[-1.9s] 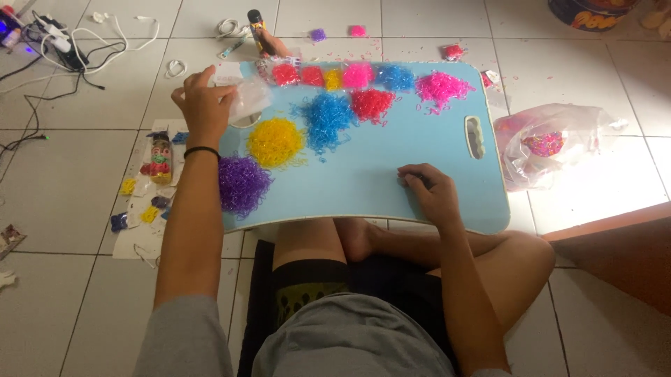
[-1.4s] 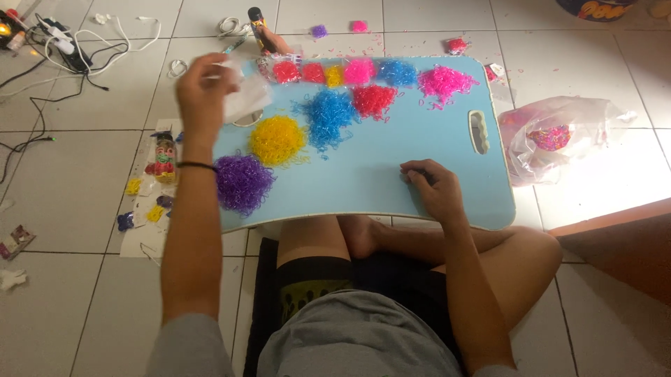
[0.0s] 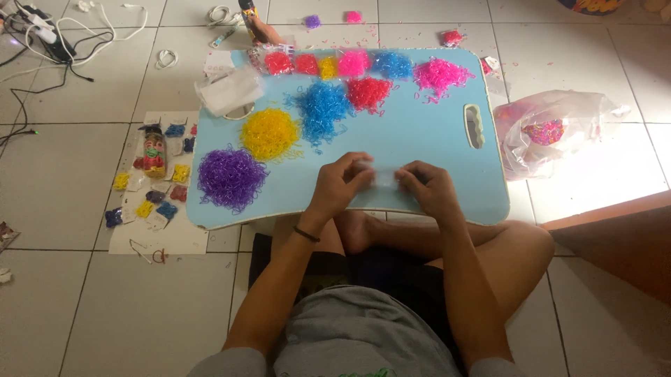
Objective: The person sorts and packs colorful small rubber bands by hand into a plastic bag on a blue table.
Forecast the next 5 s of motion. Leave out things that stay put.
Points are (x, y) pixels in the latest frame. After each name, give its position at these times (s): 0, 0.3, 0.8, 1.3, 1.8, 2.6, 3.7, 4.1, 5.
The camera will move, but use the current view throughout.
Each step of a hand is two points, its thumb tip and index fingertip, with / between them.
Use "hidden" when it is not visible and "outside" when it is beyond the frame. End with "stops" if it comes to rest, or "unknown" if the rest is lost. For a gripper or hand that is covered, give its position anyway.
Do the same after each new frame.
small clear plastic bag: (384, 177) (387, 170) (382, 173) (385, 172) (395, 173) (403, 170) (408, 164) (375, 166) (383, 166)
left hand: (373, 174)/(372, 158) (384, 190)/(376, 154) (366, 167)/(347, 145) (362, 163)/(362, 163) (380, 187)/(387, 177) (376, 180)/(385, 165) (430, 171)/(422, 148) (379, 162)/(379, 152) (382, 166)/(381, 155)
right hand: (399, 172)/(398, 176) (408, 163)/(401, 166) (400, 171)/(397, 171) (414, 162)/(407, 168) (413, 164)/(405, 174) (420, 160)/(411, 174) (431, 162)/(418, 173) (381, 196)/(380, 170) (418, 157)/(414, 147)

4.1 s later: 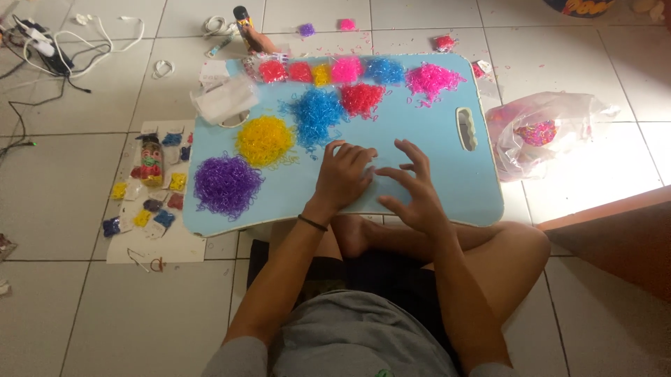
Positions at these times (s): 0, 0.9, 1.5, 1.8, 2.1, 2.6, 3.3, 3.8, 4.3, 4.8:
small clear plastic bag: (372, 169) (380, 168) (346, 152) stops
left hand: (376, 165)/(375, 154) (379, 168)/(378, 158) (359, 152)/(351, 145) stops
right hand: (377, 198)/(377, 172) (414, 159)/(410, 149) (376, 112)/(382, 113) (385, 111)/(385, 112) (387, 114)/(385, 110) (381, 112)/(383, 111) (391, 105)/(391, 106) (369, 131)/(359, 125) (379, 124)/(377, 118) (370, 112)/(374, 110)

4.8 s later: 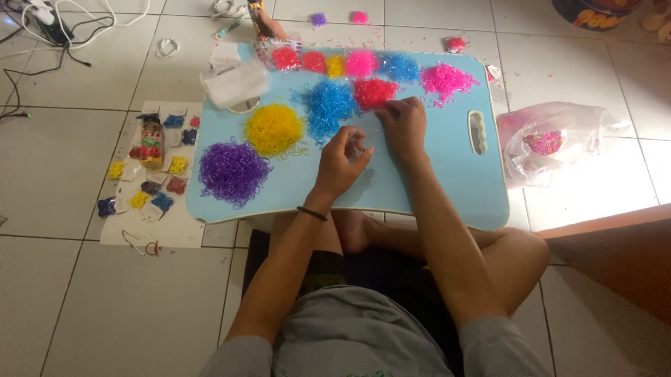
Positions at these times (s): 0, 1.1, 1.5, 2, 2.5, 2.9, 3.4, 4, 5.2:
small clear plastic bag: (358, 145) (357, 146) (357, 147) (359, 147) (355, 144) (338, 137) (339, 138) (340, 140) (355, 146)
left hand: (373, 149)/(364, 138) (373, 150)/(365, 139) (373, 152)/(366, 139) (375, 151)/(368, 138) (373, 146)/(365, 135) (352, 136)/(343, 126) (353, 136)/(345, 125) (354, 137)/(347, 127) (369, 146)/(363, 136)
right hand: (381, 109)/(385, 107) (400, 111)/(395, 103) (397, 105)/(395, 101) (386, 130)/(372, 125) (386, 107)/(384, 97) (352, 174)/(359, 141) (372, 118)/(380, 109) (385, 119)/(386, 118) (398, 109)/(401, 110)

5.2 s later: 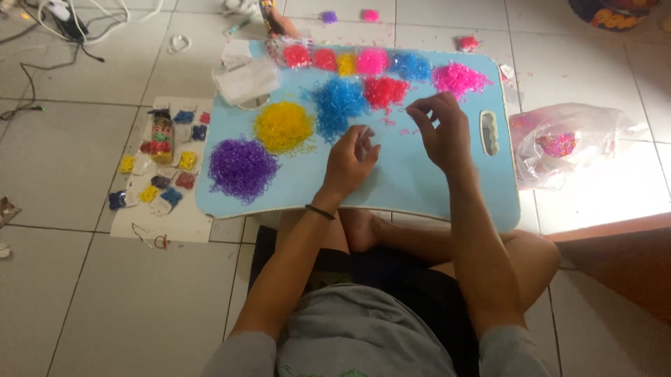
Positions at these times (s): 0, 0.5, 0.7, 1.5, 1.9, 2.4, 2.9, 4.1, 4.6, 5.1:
small clear plastic bag: (365, 145) (370, 147) (369, 146) (369, 147) (369, 148) (367, 149) (375, 154) (393, 161) (363, 128) (348, 154)
left hand: (379, 145)/(373, 135) (383, 153)/(378, 138) (384, 152)/(377, 136) (384, 152)/(378, 136) (384, 152)/(378, 137) (396, 162)/(380, 131) (381, 149)/(381, 147) (406, 176)/(419, 145) (381, 133)/(370, 120) (367, 155)/(358, 148)
right hand: (410, 108)/(413, 109) (395, 134)/(386, 132) (389, 133)/(382, 129) (385, 129)/(378, 121) (391, 125)/(383, 119) (386, 145)/(383, 143) (398, 150)/(394, 145) (399, 152)/(391, 148) (376, 147)/(387, 111) (385, 133)/(388, 112)

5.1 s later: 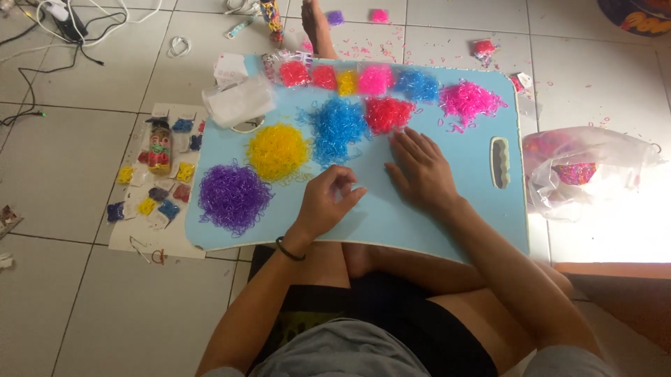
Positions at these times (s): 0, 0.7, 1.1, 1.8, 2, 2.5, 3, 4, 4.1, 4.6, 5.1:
small clear plastic bag: (344, 188) (350, 188) (356, 190) (357, 203) (358, 202) (358, 200) (362, 199) (349, 205) (349, 202) (352, 204) (355, 208)
left hand: (365, 190)/(355, 182) (366, 186)/(358, 179) (370, 190)/(364, 181) (367, 205)/(363, 200) (367, 203)/(365, 199) (367, 201)/(365, 194) (370, 205)/(366, 192) (361, 210)/(358, 204) (360, 209)/(358, 201) (361, 209)/(358, 202) (365, 211)/(362, 206)
right hand: (384, 165)/(388, 142) (392, 158)/(389, 144) (403, 151)/(402, 145) (434, 111)/(440, 137) (433, 107)/(442, 134) (430, 108)/(440, 132) (482, 120)/(513, 98) (480, 142)/(503, 127) (466, 144)/(477, 125) (366, 171)/(400, 138) (366, 171)/(396, 137)

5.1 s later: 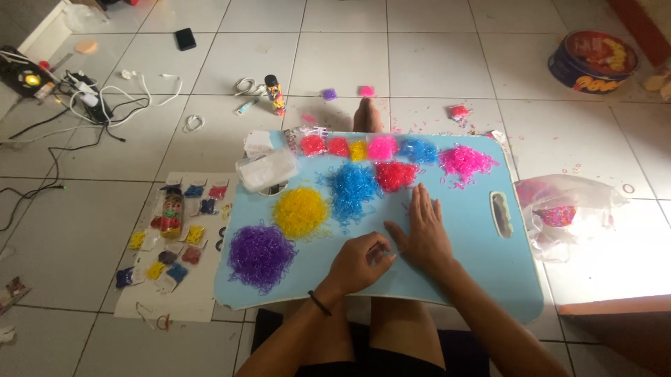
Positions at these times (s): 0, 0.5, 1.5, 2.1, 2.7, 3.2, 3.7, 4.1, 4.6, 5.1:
small clear plastic bag: (382, 254) (376, 248) (397, 197) (395, 198) (396, 202) (397, 202) (401, 199) (398, 199) stops
small bunch of red rubber bands: hidden hidden hidden (412, 208) (421, 222) (426, 233) (413, 183) (395, 194) (391, 192) (390, 200)
left hand: (392, 257)/(388, 252) (391, 250)/(388, 244) (413, 195)/(408, 192) (408, 196)/(402, 191) (410, 199)/(405, 195) (412, 201)/(407, 197) (416, 201)/(409, 192) (415, 200)/(407, 190) (412, 203)/(407, 187) (412, 201)/(404, 185)
right hand: (387, 218)/(411, 186) (389, 216)/(406, 189) (396, 218)/(394, 194) (414, 223)/(402, 214) (429, 231)/(412, 225) (423, 241)/(418, 237) (422, 179)/(412, 170) (407, 184)/(392, 186) (408, 179)/(385, 179) (400, 175)/(387, 168)

